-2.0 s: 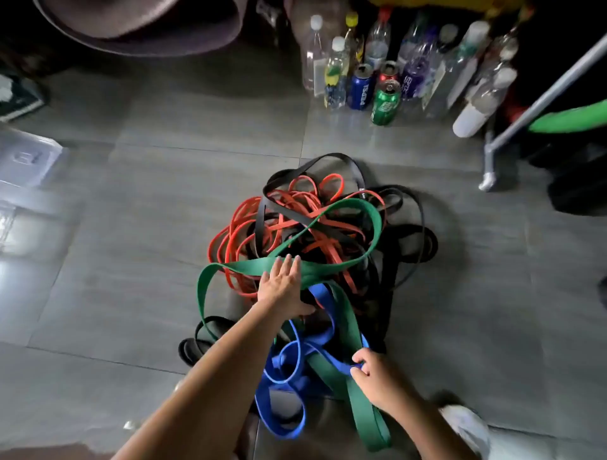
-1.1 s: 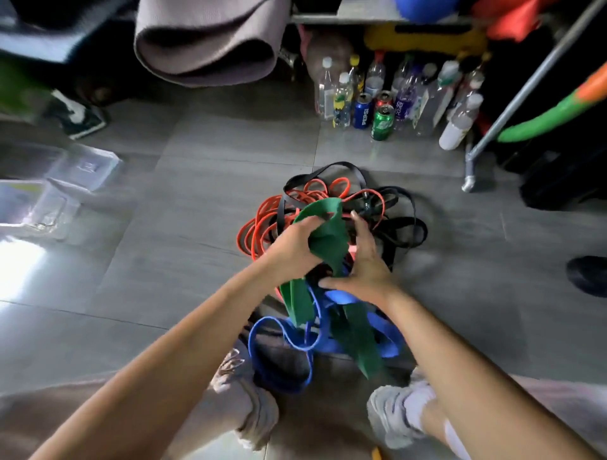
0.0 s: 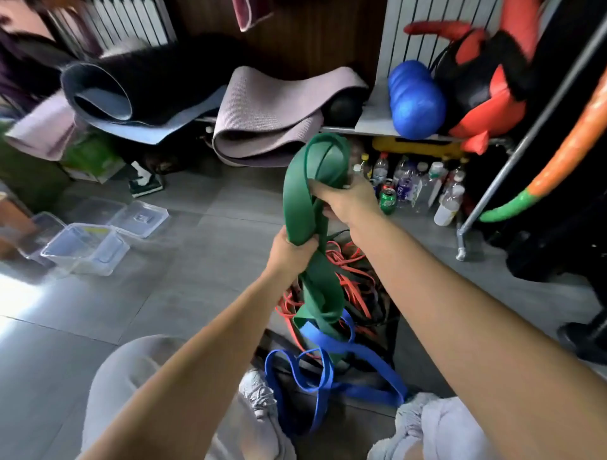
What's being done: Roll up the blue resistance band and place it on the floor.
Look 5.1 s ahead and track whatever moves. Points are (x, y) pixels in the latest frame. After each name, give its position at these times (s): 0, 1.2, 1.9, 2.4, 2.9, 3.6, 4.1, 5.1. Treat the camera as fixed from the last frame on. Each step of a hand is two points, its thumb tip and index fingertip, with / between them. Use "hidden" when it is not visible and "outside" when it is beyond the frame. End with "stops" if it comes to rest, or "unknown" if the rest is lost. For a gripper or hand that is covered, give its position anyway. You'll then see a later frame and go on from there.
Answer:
green resistance band: (316, 218) (208, 290) (214, 312) stops
blue resistance band: (327, 372) (295, 358) (306, 370) (307, 362) (314, 335) (323, 386) (319, 390) (417, 335)
left hand: (316, 236)/(309, 228) (207, 263)/(196, 261) (242, 337)/(234, 321) (281, 341)/(286, 322) (288, 302)/(294, 288) (311, 368)/(311, 356) (308, 375)/(310, 351) (387, 338)/(378, 314)
right hand: (303, 181)/(323, 177) (291, 337)/(302, 332) (271, 352)/(277, 345) (304, 333)/(305, 338) (311, 313)/(313, 305) (330, 384)/(345, 362) (325, 409)/(336, 378) (439, 329)/(446, 328)

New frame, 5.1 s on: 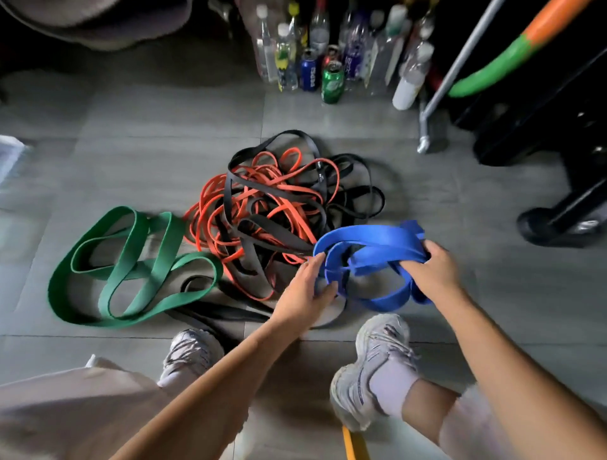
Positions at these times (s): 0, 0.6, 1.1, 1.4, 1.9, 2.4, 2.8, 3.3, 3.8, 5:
blue resistance band: (372, 261) (441, 262) stops
bunch of black resistance bands: (289, 223) (289, 223) (289, 223) (303, 222) (308, 210) (308, 221) (309, 229) (305, 238) (307, 238) (311, 257)
left hand: (333, 284)/(321, 252) (306, 272)/(290, 242) (298, 241)/(293, 215) (307, 241)/(310, 220) (308, 234)/(308, 226) (297, 236)/(310, 223) (298, 240)/(298, 240) (299, 274)/(297, 264) (306, 265)/(306, 247) (314, 280)/(300, 292)
right hand: (396, 259)/(406, 256) (432, 240)/(457, 228) (317, 227)/(341, 241) (336, 240)/(345, 241) (310, 222)/(338, 232) (314, 224)/(316, 227) (326, 222)/(323, 224) (316, 247)/(338, 238) (336, 240)/(349, 245) (333, 286)/(347, 289)

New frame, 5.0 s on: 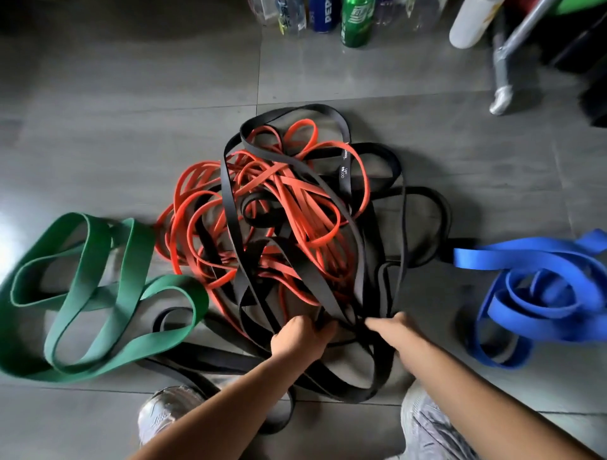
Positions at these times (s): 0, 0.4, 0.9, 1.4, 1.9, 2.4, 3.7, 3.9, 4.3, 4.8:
bunch of black resistance bands: (332, 289) (335, 289) (323, 307) hidden hidden hidden hidden hidden (565, 24) (443, 154)
bunch of red resistance bands: (258, 213) (258, 213) (258, 213) (258, 213) (258, 213) (258, 213) (258, 213) (258, 213) (258, 213) (258, 255)
left hand: (337, 318)/(317, 332) (342, 315)/(340, 318) (352, 324)/(352, 301) unknown
right hand: (365, 322)/(384, 323) (345, 319)/(345, 318) (328, 270)/(336, 274) unknown

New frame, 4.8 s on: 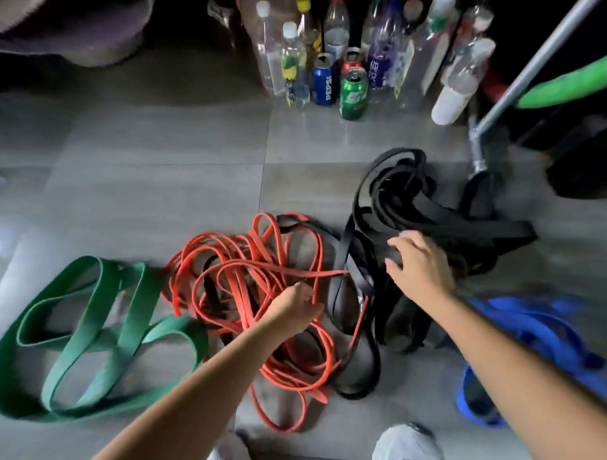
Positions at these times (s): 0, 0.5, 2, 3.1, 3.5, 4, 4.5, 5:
bunch of black resistance bands: (422, 228) (416, 242) (414, 252) (409, 244) (415, 239) (417, 240) (416, 235) (418, 232)
bunch of red resistance bands: (256, 299) (254, 303) (252, 299) (249, 293) (256, 291) (265, 284) (267, 281) (247, 280)
left hand: (320, 306)/(316, 304) (321, 324)/(313, 307) (330, 394)/(319, 325) (296, 338)/(302, 309) (256, 325)/(266, 302) (227, 296)/(227, 271) (340, 319)/(338, 259) (263, 320)/(266, 316)
right hand: (389, 264)/(394, 244) (391, 280)/(392, 275) (369, 344)/(369, 350) (350, 327)/(345, 312) (377, 305)/(374, 305) (461, 202)/(462, 204) (404, 251)/(420, 225) (387, 319)/(382, 280)

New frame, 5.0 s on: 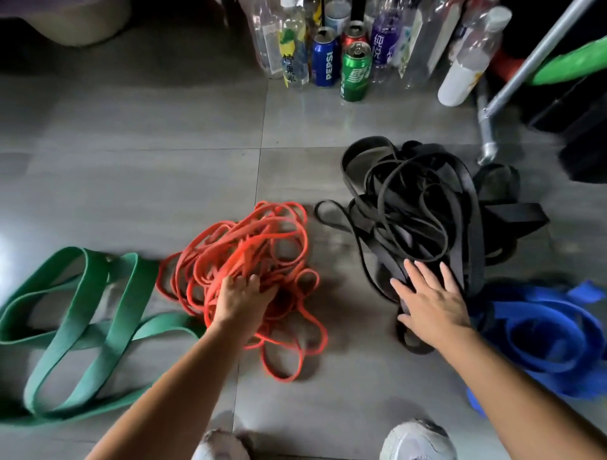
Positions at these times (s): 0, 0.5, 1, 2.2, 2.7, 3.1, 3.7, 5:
blue resistance band: (539, 337) (539, 337) (578, 348) hidden hidden hidden hidden hidden
bunch of black resistance bands: (427, 218) (450, 252) stops
bunch of red resistance bands: (245, 270) (240, 280) (242, 305) stops
left hand: (262, 312)/(265, 309) (304, 325)/(313, 281) (361, 344)/(367, 294) unknown
right hand: (394, 310)/(388, 269) (439, 349)/(446, 319) (478, 344)/(507, 292) unknown

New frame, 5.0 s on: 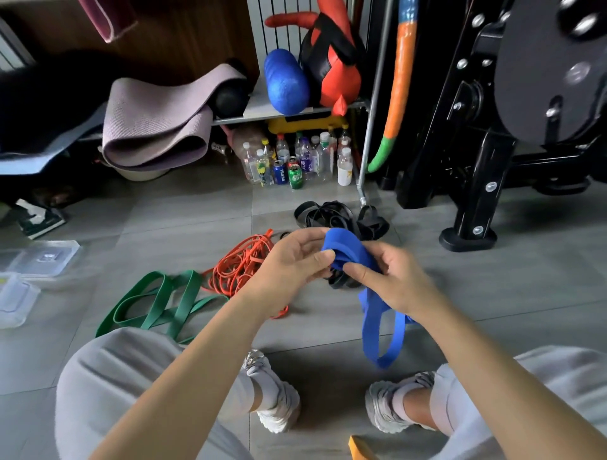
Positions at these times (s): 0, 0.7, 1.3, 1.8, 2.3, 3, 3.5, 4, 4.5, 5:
blue resistance band: (353, 261) (342, 252) (332, 258) (331, 238) (368, 239) (379, 246) (382, 220) (383, 231) (384, 223) (380, 216)
left hand: (337, 256)/(337, 234) (336, 255)/(336, 230) (327, 255)/(327, 239) (307, 233)/(316, 216) (358, 240)/(362, 221) (373, 249)/(377, 229) (377, 222)/(374, 208) (375, 232)/(381, 210) (376, 233)/(371, 208) (366, 224)/(372, 193)
right hand: (340, 263)/(341, 252) (343, 266)/(341, 237) (320, 270)/(320, 243) (332, 253)/(332, 230) (366, 251)/(366, 226) (378, 257)/(376, 238) (388, 237)/(390, 212) stops

